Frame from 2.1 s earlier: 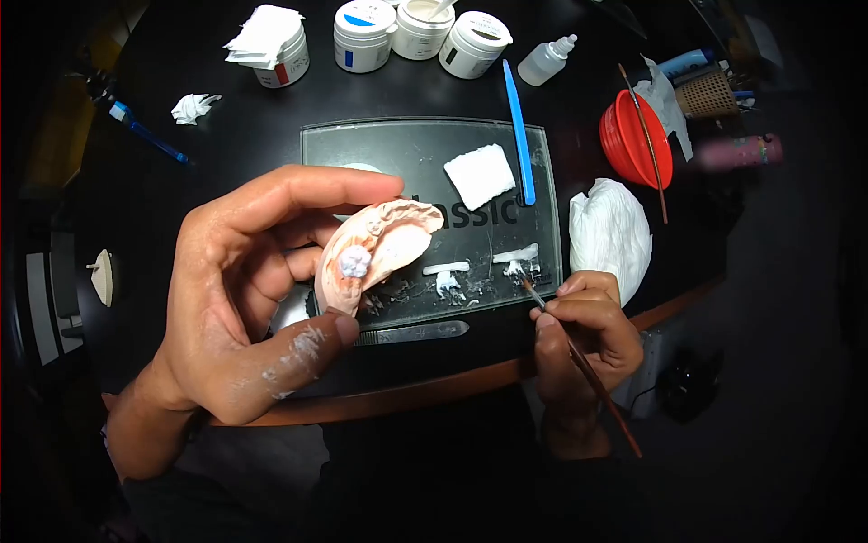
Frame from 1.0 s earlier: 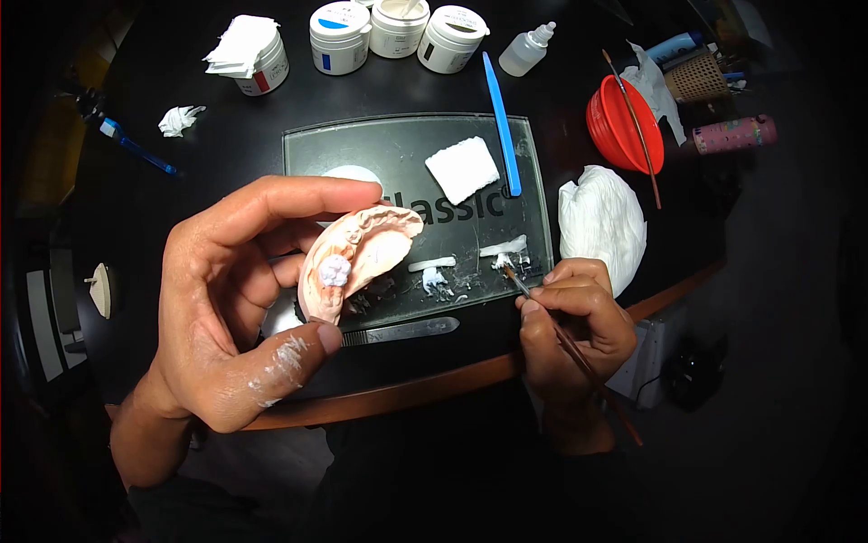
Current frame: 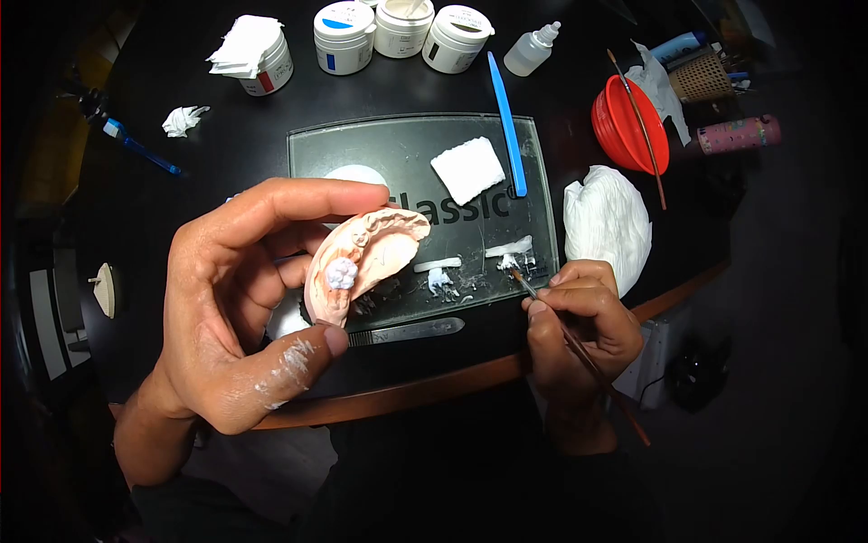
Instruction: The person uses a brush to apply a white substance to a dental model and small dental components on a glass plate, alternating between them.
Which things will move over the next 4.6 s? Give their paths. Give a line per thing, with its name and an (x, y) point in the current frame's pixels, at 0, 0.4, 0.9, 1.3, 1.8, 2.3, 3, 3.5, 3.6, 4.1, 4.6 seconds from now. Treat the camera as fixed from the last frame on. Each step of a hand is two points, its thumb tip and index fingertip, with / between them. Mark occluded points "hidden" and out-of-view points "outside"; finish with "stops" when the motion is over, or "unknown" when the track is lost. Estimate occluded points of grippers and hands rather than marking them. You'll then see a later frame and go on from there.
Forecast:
pink plaster dental model: (361, 257) (359, 258) (355, 263) (343, 274) stops
red-brown paintbrush with silver ferrule: (582, 356) (582, 355) (582, 380) (507, 396) (485, 378) (482, 383) (470, 385) (472, 383) stops
left hand: (354, 337)/(357, 179) (358, 345)/(362, 183) (335, 336)/(369, 198) (326, 348)/(377, 209) (318, 344)/(382, 214) (309, 345)/(384, 219) stops
right hand: (534, 304)/(542, 299) (532, 304)/(542, 300) (529, 350)/(537, 340) (430, 352)/(410, 345) (414, 344)/(410, 334) (402, 359)/(409, 334) (392, 368)/(404, 342) (393, 367)/(406, 342) (394, 367)/(404, 341) (391, 370)/(404, 344) (399, 364)/(410, 343)

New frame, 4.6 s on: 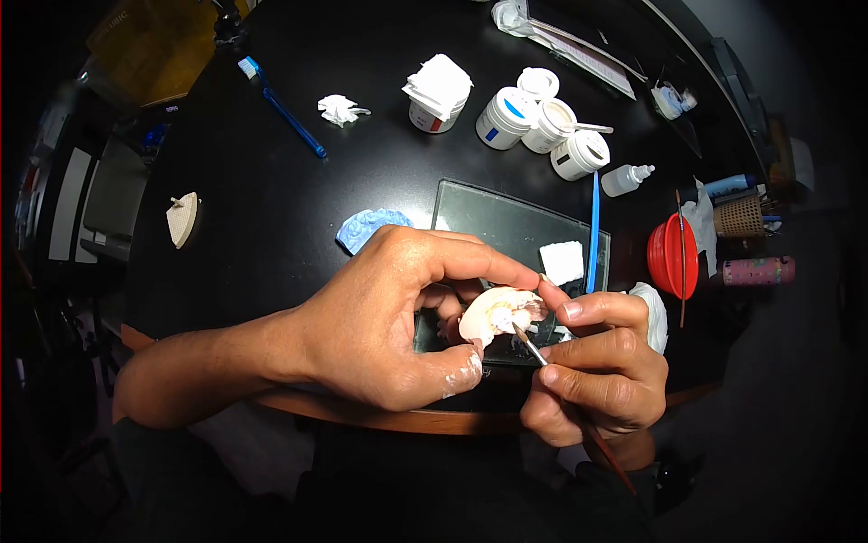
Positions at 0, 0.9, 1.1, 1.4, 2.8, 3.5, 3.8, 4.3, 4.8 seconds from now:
red-brown paintbrush with silver ferrule: (574, 406) (573, 406) (579, 405) (583, 404) (569, 405) (570, 407) (595, 402) (588, 401) (583, 402)
right hand: (516, 385)/(541, 371) (520, 377)/(538, 370) (530, 375)/(544, 368) (532, 372)/(544, 364) (514, 385)/(526, 376) (517, 382)/(531, 379) (542, 372)/(556, 361) (532, 377)/(546, 366) (529, 375)/(543, 368)

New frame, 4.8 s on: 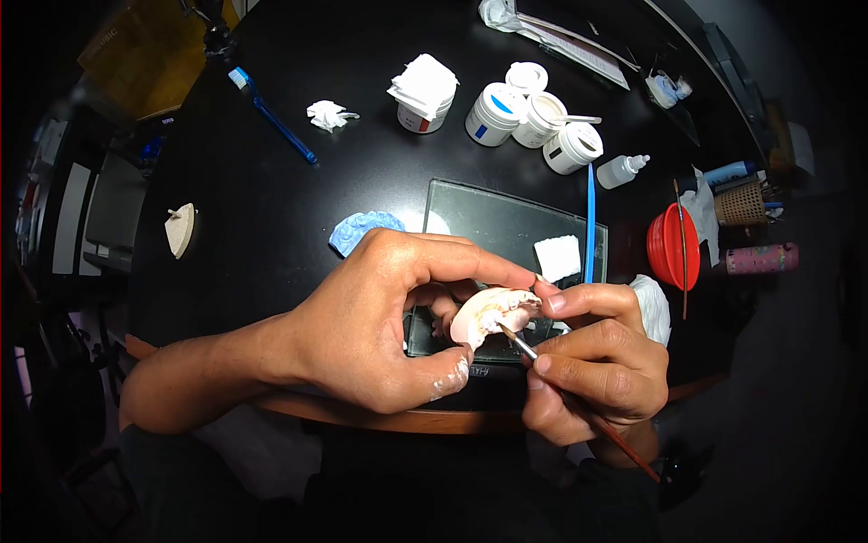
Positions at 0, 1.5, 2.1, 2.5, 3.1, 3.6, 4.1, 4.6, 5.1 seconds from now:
left hand: (452, 360)/(524, 285) (466, 359)/(523, 287) (467, 358)/(526, 286) (466, 359)/(525, 287) (464, 362)/(529, 286) (458, 359)/(533, 285) (473, 360)/(525, 287) (474, 361)/(530, 285) (467, 363)/(524, 286)

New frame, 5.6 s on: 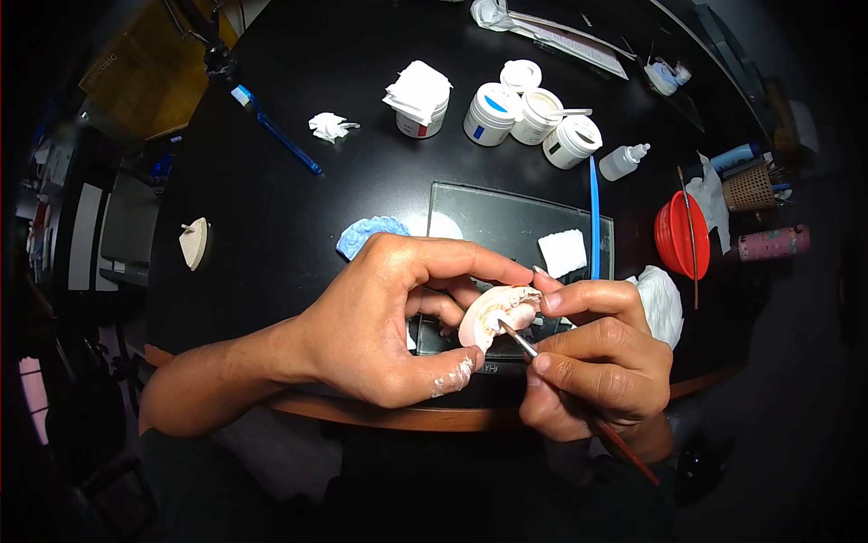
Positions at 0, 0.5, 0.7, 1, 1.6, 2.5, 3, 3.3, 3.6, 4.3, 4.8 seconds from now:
pink plaster dental model: (498, 314) (498, 314) (499, 315) (499, 315) (491, 261) (477, 263) (477, 267) (479, 272) stops
red-brown paintbrush with silver ferrule: (578, 402) (579, 403) (579, 403) (590, 406) (622, 380) (614, 369) (612, 371) (636, 361) (634, 392) (618, 401) (622, 401)
left hand: (465, 357)/(532, 281) (467, 357)/(528, 282) (464, 358)/(533, 280) (474, 359)/(526, 282) (489, 329)/(504, 211) (496, 327)/(469, 204) (494, 331)/(470, 207) (493, 335)/(476, 213) (481, 339)/(482, 217) (470, 334)/(475, 207) (471, 335)/(480, 213)
right hand: (524, 369)/(532, 363) (526, 370)/(534, 363) (527, 370)/(535, 365) (540, 369)/(546, 367) (573, 343)/(586, 334) (566, 339)/(572, 333) (563, 344)/(567, 339) (591, 335)/(608, 323) (607, 366)/(625, 351) (590, 365)/(600, 366) (593, 365)/(600, 367)

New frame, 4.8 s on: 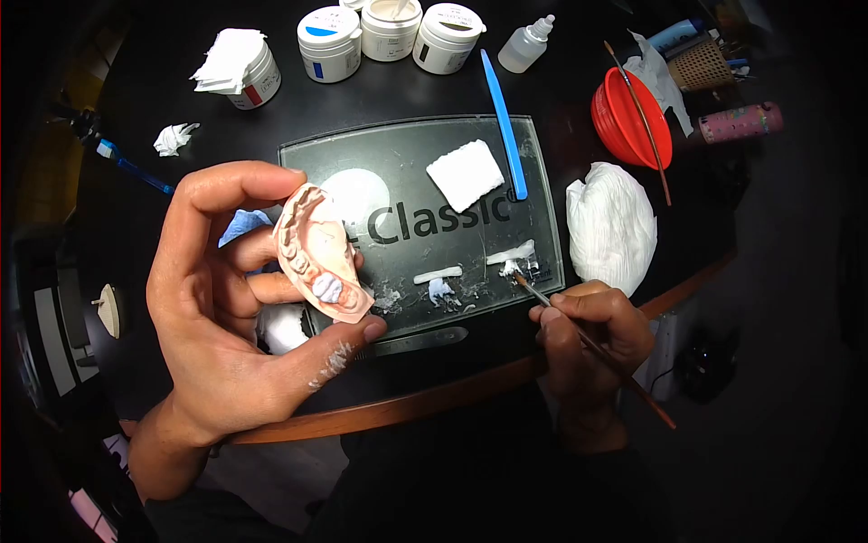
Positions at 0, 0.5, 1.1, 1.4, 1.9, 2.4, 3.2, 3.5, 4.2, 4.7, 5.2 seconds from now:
pink plaster dental model: (319, 254) (322, 256) (323, 261) (322, 260) (330, 269) (328, 266) (330, 267) (330, 268) stops
red-brown paintbrush with silver ferrule: (595, 348) (588, 342) (688, 338) (699, 136) (681, 274) (610, 363) (586, 350) (590, 351) stops
left hand: (350, 326)/(287, 175) (355, 326)/(289, 176) (360, 322)/(295, 188) (363, 327)/(296, 190) (369, 330)/(309, 199) (367, 326)/(307, 192) (364, 336)/(306, 185) (366, 337)/(302, 186) (365, 338)/(307, 186) (369, 334)/(309, 185) (378, 341)/(321, 186)
right hand: (547, 308)/(556, 309) (544, 308)/(553, 303) (653, 284)/(675, 278) (658, 127)/(663, 127) (643, 246)/(651, 230) (568, 328)/(578, 317) (546, 318)/(557, 308) (547, 321)/(559, 309) (545, 319)/(558, 308) (550, 318)/(559, 310) (552, 320)/(562, 310)

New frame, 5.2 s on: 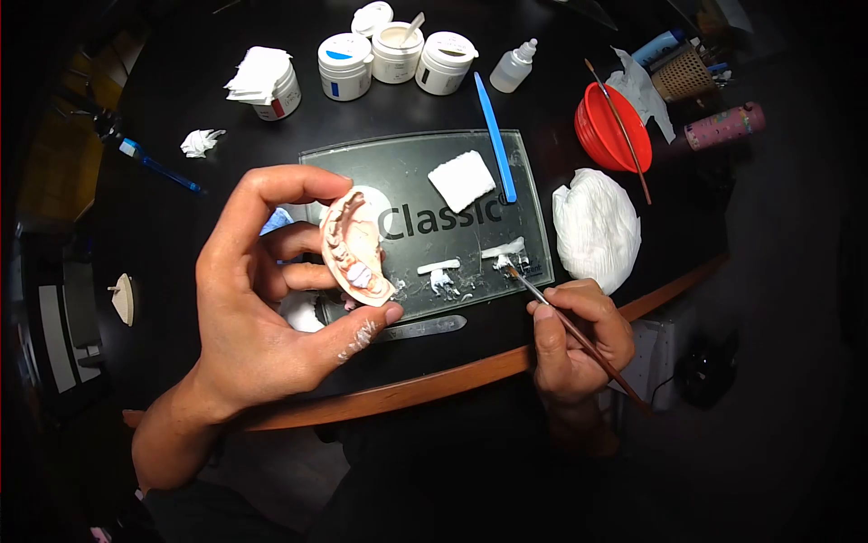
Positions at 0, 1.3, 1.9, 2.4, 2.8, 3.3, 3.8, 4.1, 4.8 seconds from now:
pink plaster dental model: (354, 248) (382, 243) stops
red-brown paintbrush with silver ferrule: (579, 337) (522, 319) (511, 317) (508, 316) (506, 316) (508, 320) stops
left hand: (387, 312)/(345, 179) (352, 299)/(386, 195) (352, 295)/(385, 195) (353, 294)/(387, 197) (354, 293)/(384, 194) (352, 299)/(386, 195) (352, 299)/(386, 195) (357, 306)/(389, 198) (358, 304)/(390, 202)
right hand: (541, 305)/(550, 295) (455, 302)/(450, 284) (444, 304)/(438, 287) stops

